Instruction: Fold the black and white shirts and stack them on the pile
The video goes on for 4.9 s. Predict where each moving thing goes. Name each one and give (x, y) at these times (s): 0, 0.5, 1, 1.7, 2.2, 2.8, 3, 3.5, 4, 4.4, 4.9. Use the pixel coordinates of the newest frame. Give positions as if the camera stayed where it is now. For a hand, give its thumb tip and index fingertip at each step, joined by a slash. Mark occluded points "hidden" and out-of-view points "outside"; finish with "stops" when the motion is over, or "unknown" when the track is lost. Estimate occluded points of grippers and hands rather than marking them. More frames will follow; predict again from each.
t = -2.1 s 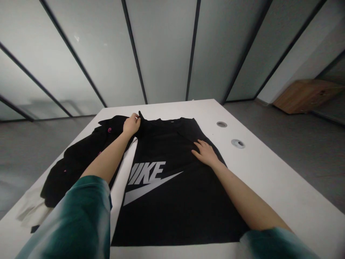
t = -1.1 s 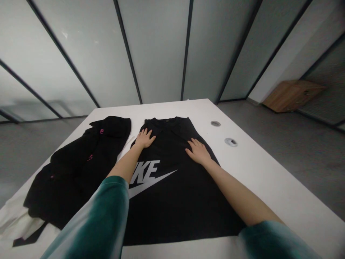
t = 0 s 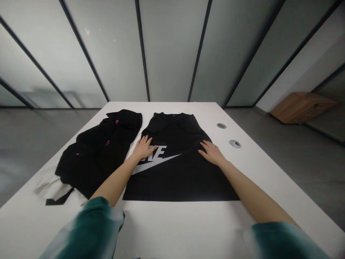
black Nike T-shirt: (177, 151) (175, 148) (176, 141) (176, 136) (176, 135) (176, 135) (178, 141) (178, 150) (180, 162) (178, 153) (176, 151)
left hand: (156, 146)/(151, 138) (154, 152)/(149, 149) (155, 148)/(152, 143) (154, 160)/(153, 157) (143, 155)/(146, 151) (138, 156)/(144, 152) (135, 158)/(139, 158) (149, 139)/(150, 139) (141, 135)/(142, 134) (151, 128)/(148, 122) (160, 148)/(159, 141)
right hand: (199, 150)/(200, 144) (198, 151)/(199, 148) (197, 146)/(197, 142) (194, 158)/(193, 155) (191, 160)/(192, 154) (215, 156)/(207, 153) (222, 160)/(219, 161) (205, 144)/(203, 141) (214, 145)/(212, 144) (201, 130)/(205, 124) (189, 160)/(186, 153)

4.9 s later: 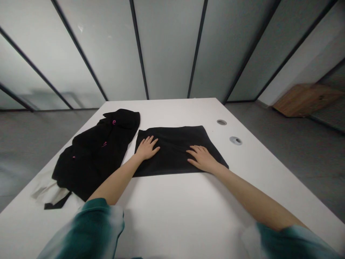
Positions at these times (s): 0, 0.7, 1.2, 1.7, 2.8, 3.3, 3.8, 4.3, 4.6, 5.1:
black Nike T-shirt: (176, 150) (179, 149) (179, 150) (178, 148) (174, 128) (175, 145) (173, 149) (166, 141) stops
left hand: (159, 147)/(158, 140) (164, 150)/(163, 144) (160, 139)/(156, 137) (158, 132)/(155, 129) (147, 129)/(149, 127) (160, 152)/(153, 143) (164, 149)/(159, 143) (182, 144)/(174, 140) (172, 137)/(173, 138) (159, 132)/(157, 137)
right hand: (188, 158)/(186, 151) (198, 144)/(198, 141) (199, 139)/(201, 139) (202, 135)/(203, 134) (216, 130)/(215, 132) (196, 146)/(194, 141) (193, 150)/(191, 150) (194, 148)/(192, 147) (195, 147)/(193, 146) (185, 133)/(184, 132)

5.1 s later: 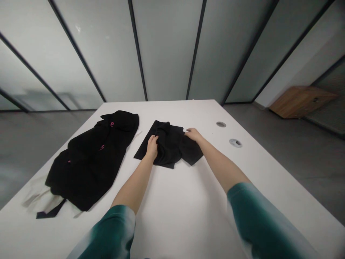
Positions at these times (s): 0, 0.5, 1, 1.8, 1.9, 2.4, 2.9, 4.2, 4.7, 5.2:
black Nike T-shirt: (167, 144) (167, 145) (166, 144) (167, 137) stops
left hand: (158, 135)/(156, 140) (163, 140)/(164, 135) (155, 156)/(161, 148) (152, 135)/(154, 136) (151, 131)/(153, 132) (166, 151)/(163, 146) (153, 134)/(154, 133) (157, 147)/(161, 147) (156, 136)/(153, 134) (173, 151)/(177, 151)
right hand: (185, 135)/(183, 134) (181, 131)/(179, 130) (184, 143)/(182, 142) (177, 122)/(175, 120) (174, 117)/(172, 115) (187, 138)/(187, 138) (171, 114)/(171, 114) (187, 137)/(182, 136) (193, 140)/(190, 138) (195, 139)/(192, 139)

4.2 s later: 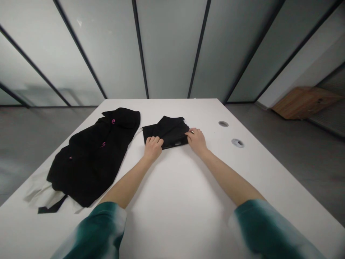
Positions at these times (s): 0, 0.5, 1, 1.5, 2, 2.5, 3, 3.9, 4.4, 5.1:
black Nike T-shirt: (168, 133) (169, 135) (168, 133) (166, 135) (170, 135) (169, 135) (168, 136) (176, 139) (174, 137) (173, 136)
left hand: (159, 145)/(162, 145) (158, 134)/(154, 132) (174, 149)/(178, 150) (161, 153)/(165, 148) (150, 146)/(153, 142) (147, 146)/(151, 142) (145, 151)/(147, 144) (159, 153)/(162, 153) (155, 156)/(160, 150) (157, 150)/(160, 148)
right hand: (189, 136)/(184, 135) (195, 139)/(192, 137) (197, 138)/(194, 138) (177, 138)/(180, 133) (195, 135)/(195, 133) (178, 150)/(176, 140) (181, 147)/(177, 142) (185, 151)/(185, 142) (181, 160)/(183, 148) (189, 153)/(184, 147)

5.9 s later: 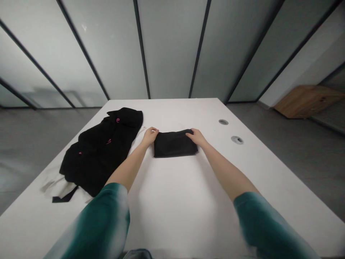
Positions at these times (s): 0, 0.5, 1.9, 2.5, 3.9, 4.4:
black Nike T-shirt: (175, 143) (174, 142) (236, 132) stops
black T-shirt with pink lettering: (102, 148) (102, 148) (102, 148) (102, 148) (162, 147) (166, 149)
left hand: (158, 131)/(157, 132) (165, 145)/(164, 138) (156, 144)/(157, 141) (156, 144)/(156, 140) (184, 143)/(189, 140) (154, 145)/(153, 142)
right hand: (186, 134)/(187, 135) (179, 151)/(177, 142) (203, 142)/(202, 138) (203, 142)/(201, 138) (205, 137)/(202, 135) (199, 145)/(197, 141)

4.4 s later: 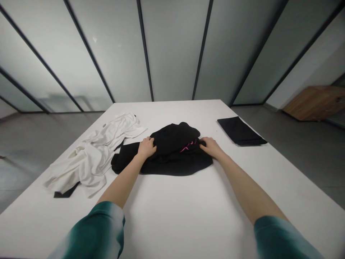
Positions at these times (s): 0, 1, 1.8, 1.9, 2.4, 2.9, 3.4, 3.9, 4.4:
black T-shirt with pink lettering: (167, 150) (180, 154) (178, 154) (179, 152) (176, 143) (175, 139) (176, 142) (179, 146) (178, 144)
left hand: (155, 145)/(154, 143) (107, 133)/(101, 128) (155, 134)/(154, 135) (155, 126)/(155, 125) (160, 139)/(159, 133) (159, 145)/(155, 144) (157, 162)/(155, 148) (156, 147)/(154, 139) (151, 149)/(139, 148)
right hand: (200, 145)/(199, 142) (248, 131)/(248, 127) (207, 134)/(205, 135) (205, 126)/(204, 125) (190, 143)/(190, 137) (199, 136)/(202, 137) (209, 158)/(202, 158) (207, 145)/(206, 143) (212, 144)/(219, 140)

